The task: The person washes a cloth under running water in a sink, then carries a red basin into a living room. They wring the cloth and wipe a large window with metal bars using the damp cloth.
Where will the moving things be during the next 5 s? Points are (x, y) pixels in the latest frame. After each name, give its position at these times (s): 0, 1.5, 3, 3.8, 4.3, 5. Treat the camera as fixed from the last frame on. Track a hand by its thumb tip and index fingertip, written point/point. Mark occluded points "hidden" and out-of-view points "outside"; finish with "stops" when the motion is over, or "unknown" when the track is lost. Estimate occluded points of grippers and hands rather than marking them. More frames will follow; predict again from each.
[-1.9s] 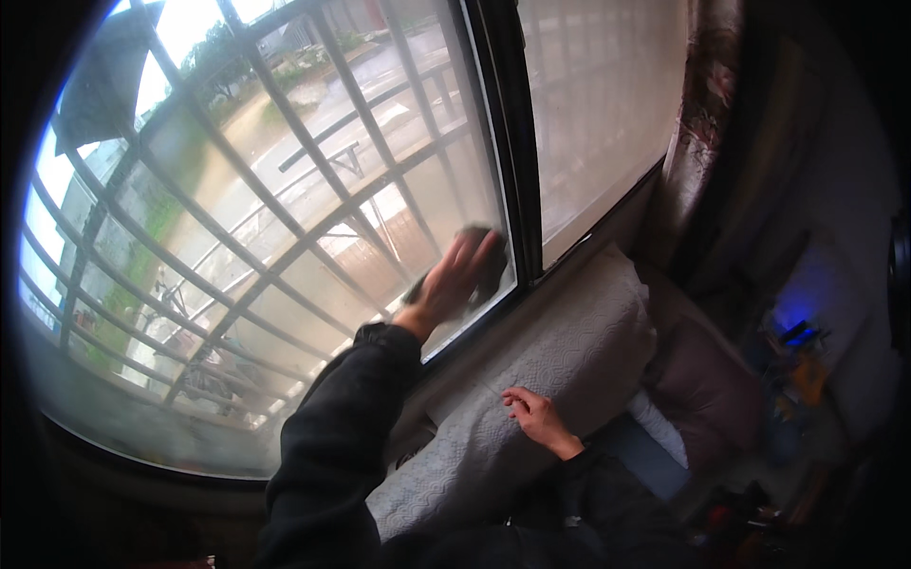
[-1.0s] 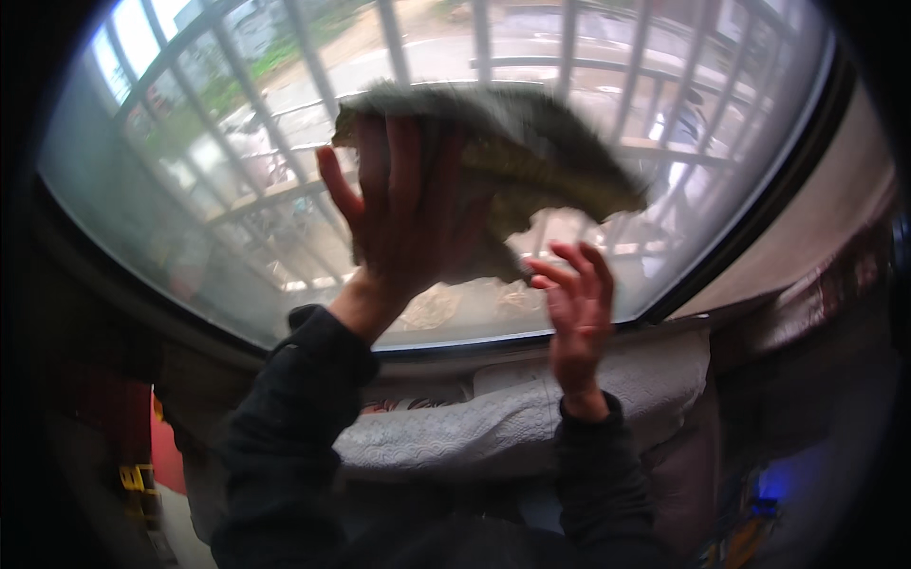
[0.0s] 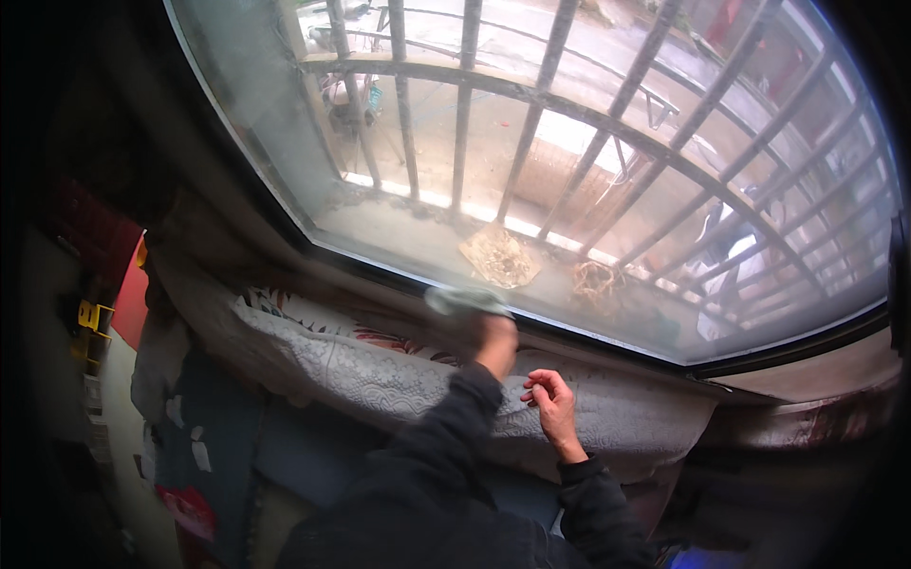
grey-green cloth: (467, 313) (317, 58) (387, 152) outside (273, 27) (505, 42)
dark-framed sliding window pane: (555, 128) (555, 128) (555, 128) outside outside hidden
left hand: (510, 287)/(494, 265) (428, 109)/(418, 68) (406, 151)/(394, 111) outside outside outside
right hand: (536, 386)/(532, 378) (526, 352)/(514, 344) (751, 282)/(759, 292) (770, 291)/(772, 313) (675, 296)/(720, 284) (635, 322)/(671, 283)

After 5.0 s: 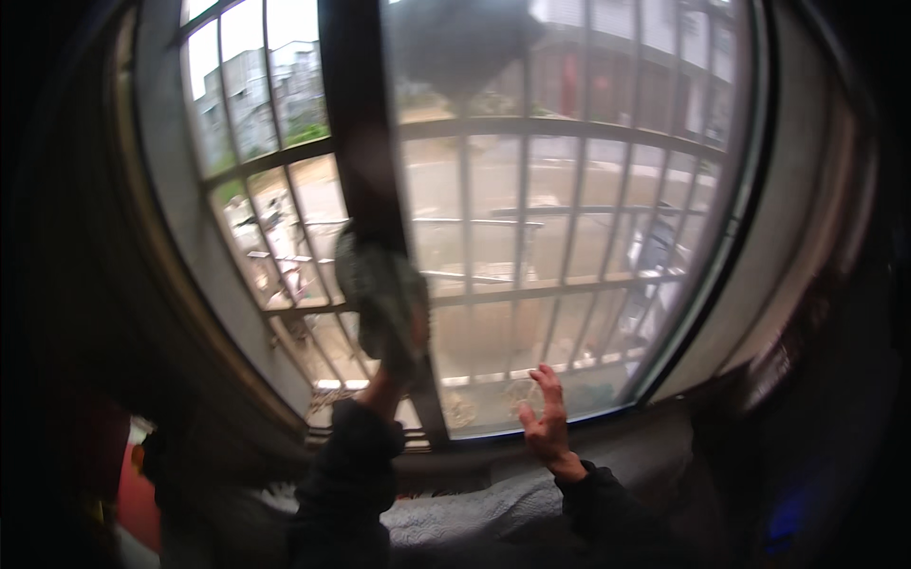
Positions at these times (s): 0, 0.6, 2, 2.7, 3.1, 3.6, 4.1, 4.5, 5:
grey-green cloth: (379, 296) (472, 334) (287, 183) (339, 173) (328, 181) (378, 162) (452, 159) (450, 171) (497, 157)
dark-framed sliding window pane: (555, 199) (665, 149) stops
left hand: (373, 268)/(365, 254) (461, 328)/(456, 314) (305, 175)/(300, 170) (354, 163)/(349, 158) (343, 172)/(342, 164) (400, 148)/(402, 139) (464, 156)/(450, 142) (482, 154)/(483, 147) (514, 144)/(521, 138)
right hand: (526, 405)/(534, 372) (517, 394)/(514, 374) (329, 173)/(318, 154) (395, 175)/(377, 151) (397, 179)/(382, 153) (430, 222)/(418, 211) (494, 269)/(481, 263) (533, 262)/(523, 247) (516, 268)/(515, 258)

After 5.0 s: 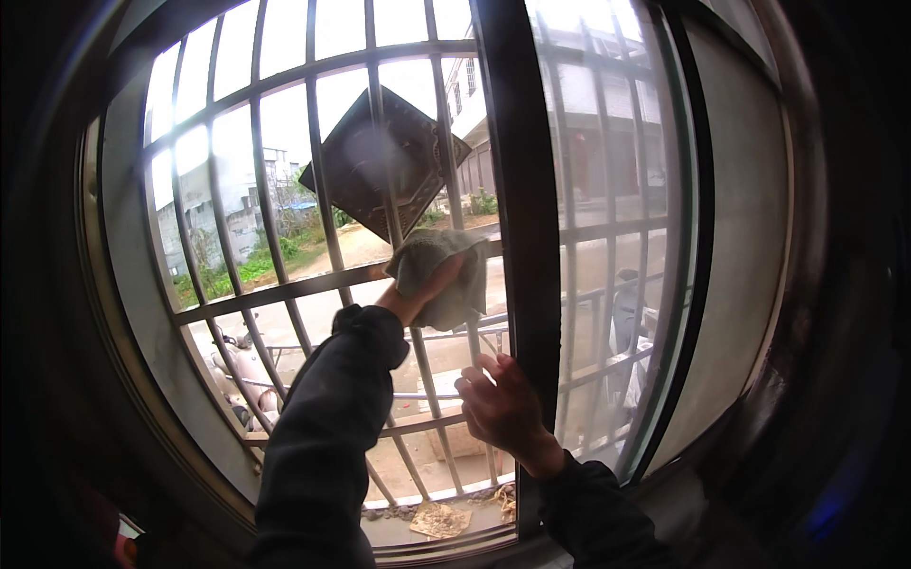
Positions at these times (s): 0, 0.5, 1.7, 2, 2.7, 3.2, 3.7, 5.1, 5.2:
grey-green cloth: (441, 276) (443, 260) (594, 250) (577, 257) (492, 322) (472, 298) (533, 264) (365, 463) (354, 472)
left hand: (456, 260)/(464, 251) (503, 225)/(503, 214) (601, 246)/(604, 227) (577, 250)/(583, 235) (503, 308)/(503, 295) (501, 282)/(502, 274) (538, 276)/(539, 259) (326, 424)/(345, 431) (320, 426)/(343, 429)
right hand: (471, 394)/(467, 384) (460, 400)/(459, 398) (458, 432)/(449, 413) (468, 418)/(463, 400) (501, 403)/(505, 404) (505, 403)/(507, 402) (513, 401)/(515, 395) (364, 460)/(365, 425) (344, 467)/(352, 425)

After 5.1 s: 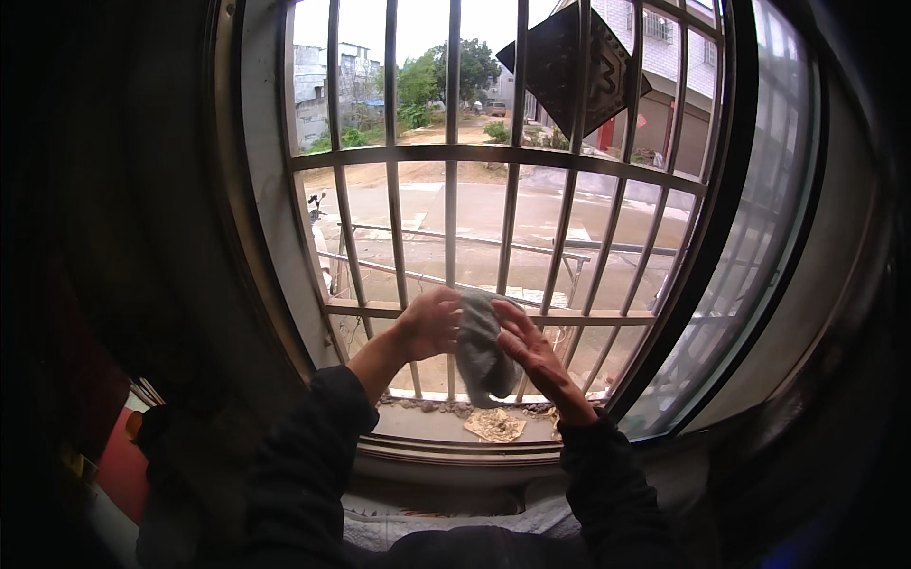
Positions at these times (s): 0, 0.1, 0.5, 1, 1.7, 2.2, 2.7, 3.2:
grey-green cloth: (483, 344) (475, 351) (590, 128) (478, 143) (433, 152) (380, 115) (361, 113) (337, 129)
left hand: (452, 298)/(471, 309) (453, 297)/(474, 305) (390, 316)/(396, 309) (391, 280)/(395, 273) (411, 205)/(397, 193) (417, 204)/(399, 187) (423, 203)/(406, 188) (432, 214)/(417, 191)
right hand: (499, 338)/(501, 304) (473, 344)/(482, 303) (559, 151)/(575, 128) (477, 160)/(481, 138) (428, 163)/(425, 146) (372, 147)/(378, 121) (369, 127)/(361, 110) (335, 141)/(329, 125)

